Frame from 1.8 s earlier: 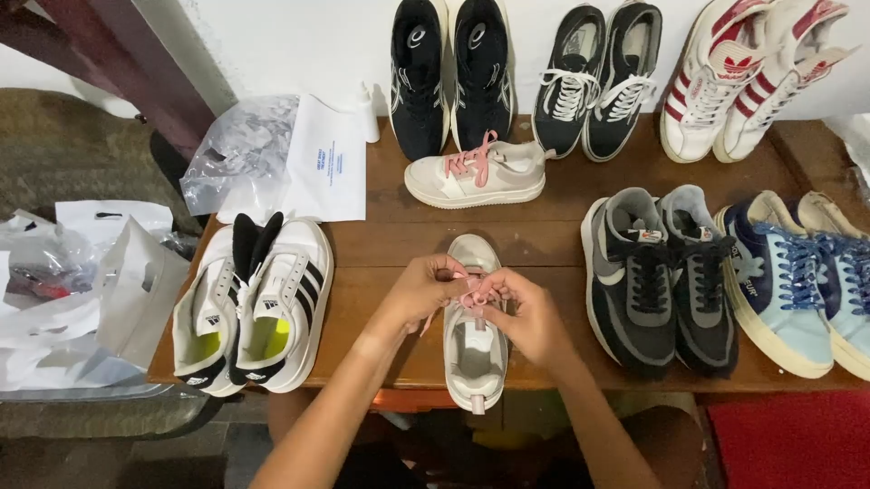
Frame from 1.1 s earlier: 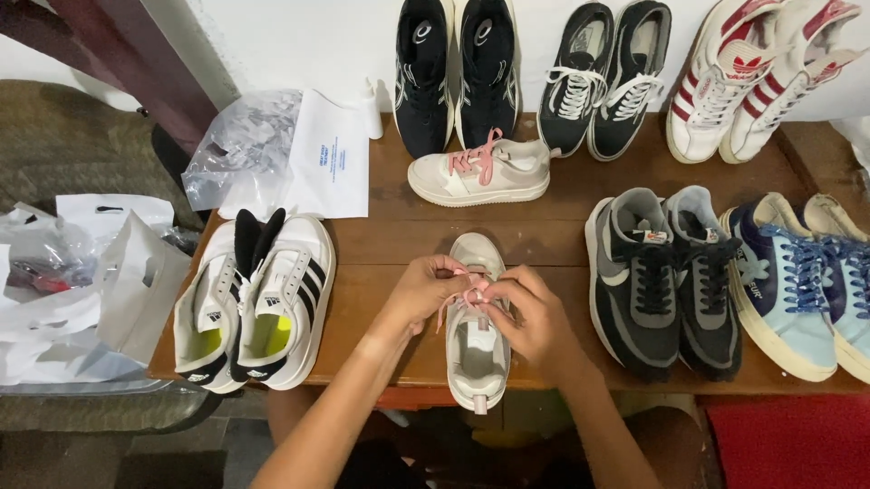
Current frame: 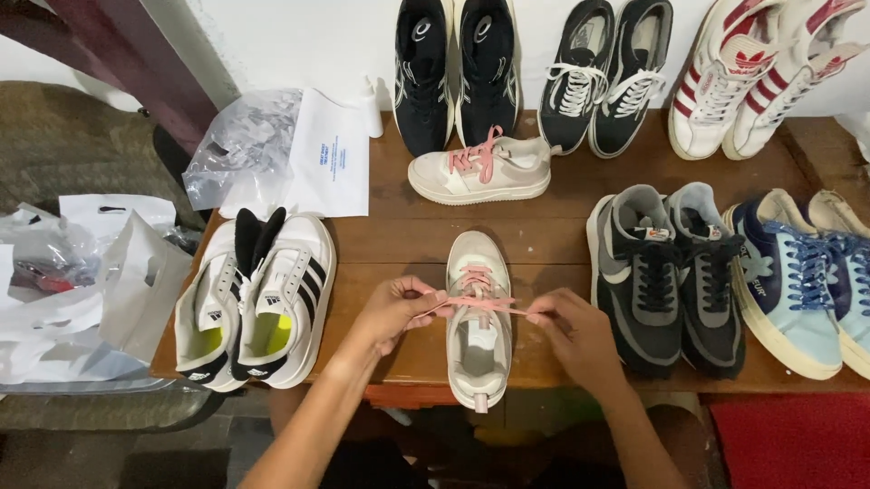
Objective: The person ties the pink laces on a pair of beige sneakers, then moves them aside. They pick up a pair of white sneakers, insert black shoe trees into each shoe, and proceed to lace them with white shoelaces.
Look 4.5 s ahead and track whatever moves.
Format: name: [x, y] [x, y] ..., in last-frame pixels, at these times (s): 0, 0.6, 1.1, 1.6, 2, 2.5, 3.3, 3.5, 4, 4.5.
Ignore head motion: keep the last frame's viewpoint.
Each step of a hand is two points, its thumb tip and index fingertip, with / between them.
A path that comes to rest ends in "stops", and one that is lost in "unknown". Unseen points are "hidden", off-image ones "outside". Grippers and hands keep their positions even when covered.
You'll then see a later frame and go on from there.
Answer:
beige sneaker with pink laces: [478, 321] [477, 323] [478, 322] [479, 323] [480, 322] [478, 322] [480, 321] [480, 321] [480, 319] [515, 297]
left hand: [447, 295]/[435, 297] [450, 321]/[451, 296] [433, 300]/[451, 284] [425, 312]/[443, 285] [443, 313]/[442, 297] [435, 306]/[428, 300] [435, 303]/[424, 303] [430, 305]/[423, 305] [446, 319]/[441, 279] [490, 295]/[484, 264]
right hand: [533, 311]/[527, 316] [519, 316]/[526, 302] [519, 322]/[509, 299] [518, 314]/[512, 310] [518, 309]/[510, 300] [524, 312]/[521, 304] [537, 309]/[532, 298] [534, 309]/[532, 304] [524, 358]/[527, 306] [540, 320]/[544, 286]

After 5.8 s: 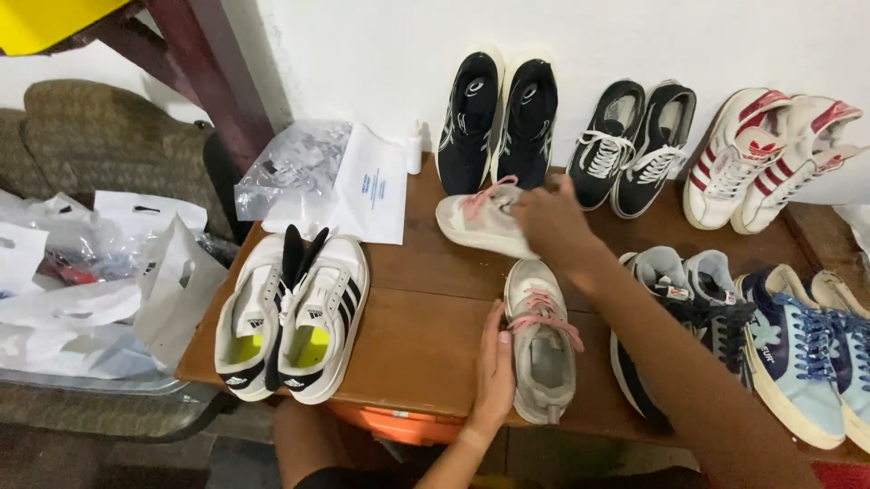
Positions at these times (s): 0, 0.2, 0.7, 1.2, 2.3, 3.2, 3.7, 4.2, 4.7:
beige sneaker with pink laces: [541, 340] [545, 348] [545, 348] [541, 335] [525, 321] [467, 312] [474, 306] [466, 310] [466, 310]
beige sneaker with pink laces: [489, 221] [459, 262] [454, 321] [456, 327] [464, 323] [530, 329] [525, 318] stops
white sneaker with black stripes: [252, 318] [252, 318] [252, 318] [252, 318] [252, 318] [252, 318] [252, 318] [252, 318] [252, 288]
left hand: [502, 334]/[501, 305] [442, 346]/[430, 317] [415, 328]/[422, 305] [411, 311]/[416, 290] [401, 332]/[399, 307] [435, 347]/[431, 318] [467, 299]/[452, 269] [416, 334]/[416, 312] [305, 340]/[267, 333]
right hand: [535, 223]/[519, 220] [458, 265]/[459, 256] [426, 389]/[432, 351] [586, 343]/[571, 318] [482, 355]/[503, 364] [542, 271]/[493, 261] [535, 317]/[552, 294] [546, 319]/[548, 300] [541, 321]/[551, 299]

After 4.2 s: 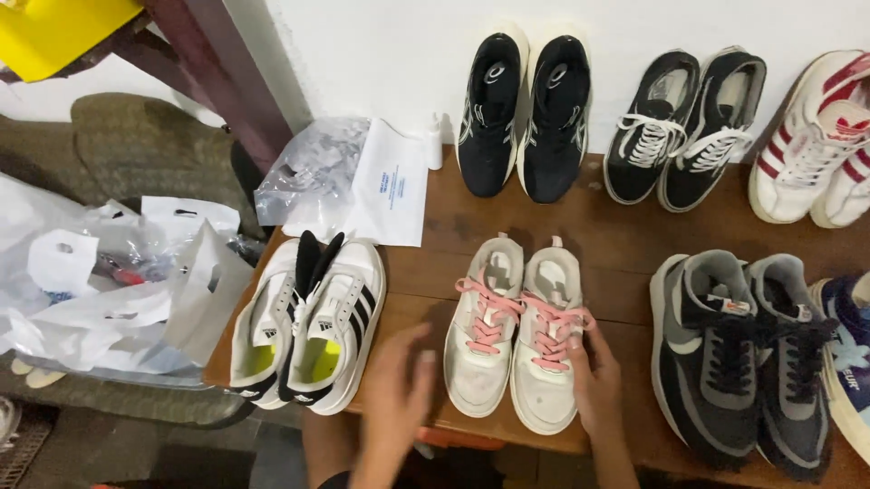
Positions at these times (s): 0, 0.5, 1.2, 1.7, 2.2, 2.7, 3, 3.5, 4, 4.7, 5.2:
beige sneaker with pink laces: [484, 326] [484, 326] [484, 326] [327, 332] [260, 324] stops
beige sneaker with pink laces: [548, 337] [547, 336] [542, 339] [385, 336] [316, 327] [324, 323] stops
white sneaker with black stripes: [336, 326] [342, 320] [304, 327] [92, 385] [130, 389] [481, 335] [531, 362] [537, 366] [494, 351] [470, 310] [473, 310]
white sneaker with black stripes: [266, 323] [268, 300] [238, 307] outside outside [443, 258] [538, 291] [534, 293] [511, 279] [537, 300] [541, 299]
black insoles: [314, 262] [314, 262] [273, 256] [12, 298] [57, 292] [501, 246] [572, 307] [576, 314] [554, 336] [513, 346] [513, 345]
left hand: [425, 355]/[426, 331] [320, 352]/[284, 344] [256, 367]/[239, 370] [50, 447]/[8, 443] [71, 458]/[27, 453] [417, 335]/[396, 322] [486, 334]/[485, 312] [453, 384]/[461, 385] [499, 401]/[456, 362] [468, 333]/[439, 289] [468, 333]/[443, 290]
right hand: [573, 337]/[577, 313] [568, 339]/[582, 312] [541, 345]/[562, 304] [382, 339]/[406, 306] [311, 328]/[344, 288] [598, 379]/[613, 359] [642, 414]/[649, 391] [611, 286]/[609, 263] [548, 300]/[558, 281] [559, 348]/[573, 322] [560, 349]/[575, 322]

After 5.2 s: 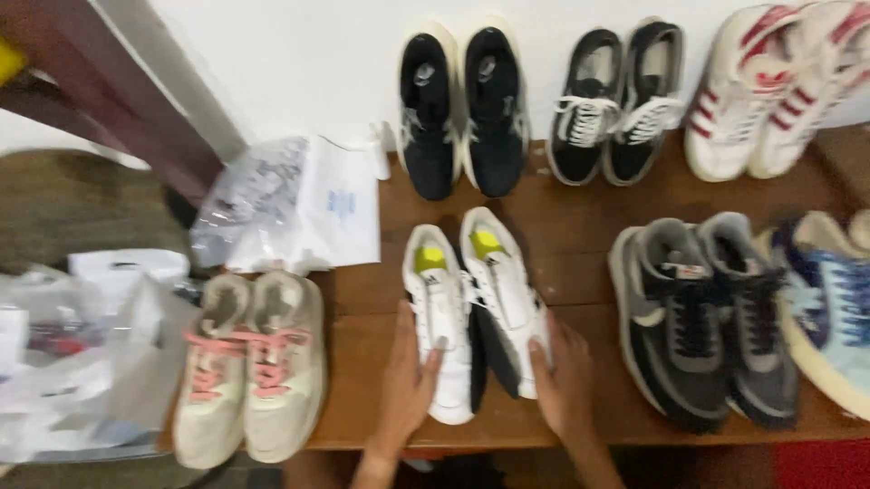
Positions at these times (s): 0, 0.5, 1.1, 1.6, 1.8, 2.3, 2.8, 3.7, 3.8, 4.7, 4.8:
white sneaker with black stripes: [440, 322] [441, 323] [440, 321] [441, 326] [442, 326] [445, 330] [436, 318] [415, 296] [419, 295] [457, 328] [457, 328]
white sneaker with black stripes: [507, 299] [508, 305] [510, 314] [510, 314] [510, 314] [510, 314] [510, 306] [485, 296] stops
black insoles: [489, 348] [494, 350] [486, 335] [549, 284] [608, 288] [594, 321] [596, 318] [596, 318] [596, 318] [579, 287] [572, 289]
white shoelace: [472, 291] [477, 291] [480, 290] [533, 258] [603, 260] [592, 299] [590, 298] [590, 298] [590, 298] [578, 271] [575, 268]
left hand: [438, 346]/[407, 305] [438, 338]/[412, 297] [428, 334]/[411, 298] [417, 338]/[406, 301] [428, 338]/[410, 300] [445, 347]/[412, 301] [478, 392]/[422, 344] [428, 369]/[385, 324] [429, 369]/[386, 324] [517, 424]/[536, 420] [505, 426]/[525, 422]
right hand: [536, 344]/[547, 313] [536, 356]/[554, 323] [467, 368]/[505, 321] [585, 353]/[601, 320] [630, 345]/[646, 316] [608, 370]/[633, 342] [503, 388]/[556, 335] [585, 413]/[595, 403] [620, 430]/[625, 427] [562, 335]/[607, 327] [552, 338]/[609, 319]

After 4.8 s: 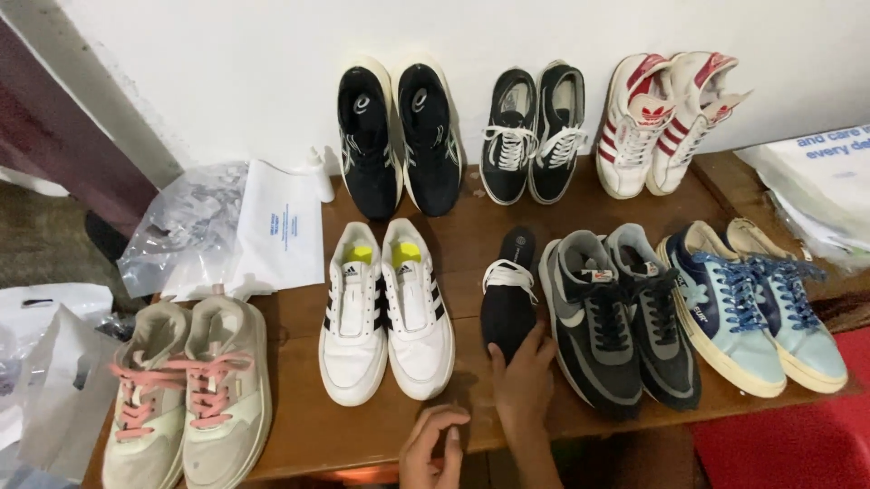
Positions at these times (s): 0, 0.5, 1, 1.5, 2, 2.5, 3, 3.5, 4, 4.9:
black insoles: [508, 296] [475, 329] [449, 334] [469, 347] [372, 333] [415, 322] [424, 335] [380, 348] [371, 347] [325, 304]
white shoelace: [510, 277] [483, 307] [478, 329] [500, 360] [415, 378] [443, 333] [427, 342] [385, 364] [374, 371] [490, 348]
left hand: [451, 429]/[470, 422] [490, 331]/[478, 304] [402, 363]/[410, 332] [410, 357]/[434, 337] [374, 333]/[378, 329] [397, 336]/[383, 305] [435, 395]/[408, 307] [367, 337]/[405, 314] [360, 343]/[395, 324] [284, 336]/[295, 270]
right hand: [493, 343]/[543, 322] [474, 375]/[489, 352] [512, 367]/[530, 326] [494, 368]/[488, 347] [514, 376]/[506, 374] [516, 320]/[466, 287] [489, 317]/[494, 335] [530, 307]/[519, 281] [439, 324]/[441, 336] [523, 314]/[512, 309]

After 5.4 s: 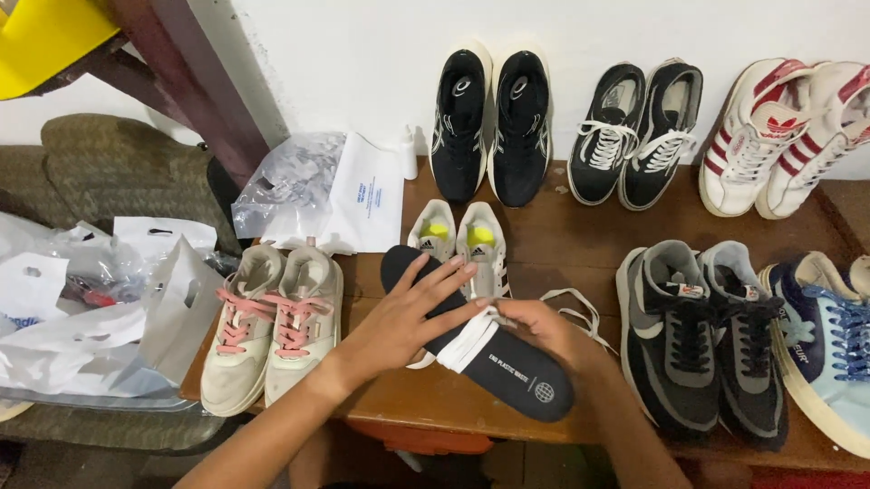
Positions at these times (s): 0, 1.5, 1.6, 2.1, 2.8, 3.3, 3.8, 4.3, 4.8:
black insoles: [476, 337] [484, 316] [475, 317] [434, 293] [436, 303] [567, 309] [552, 272] stops
white shoelace: [578, 315] [578, 315] [578, 315] [578, 315] [567, 358] [584, 371] stops
white shoelace: [468, 340] [478, 319] [466, 325] [611, 300] [569, 366] [586, 375] stops
left hand: [442, 323]/[492, 305] [437, 304]/[486, 277] [429, 323]/[476, 281] [394, 320]/[423, 268] [414, 338]/[417, 283] [574, 391]/[529, 305] [512, 354]/[513, 314] [516, 364]/[514, 315] [534, 361]/[573, 321]
right hand: [486, 333]/[461, 325] [490, 259]/[470, 250] [493, 288]/[470, 276] [628, 285]/[610, 278] [550, 370]/[546, 337] [560, 310]/[575, 280] [568, 253]/[567, 245] [557, 263]/[565, 265] [580, 359]/[585, 316]

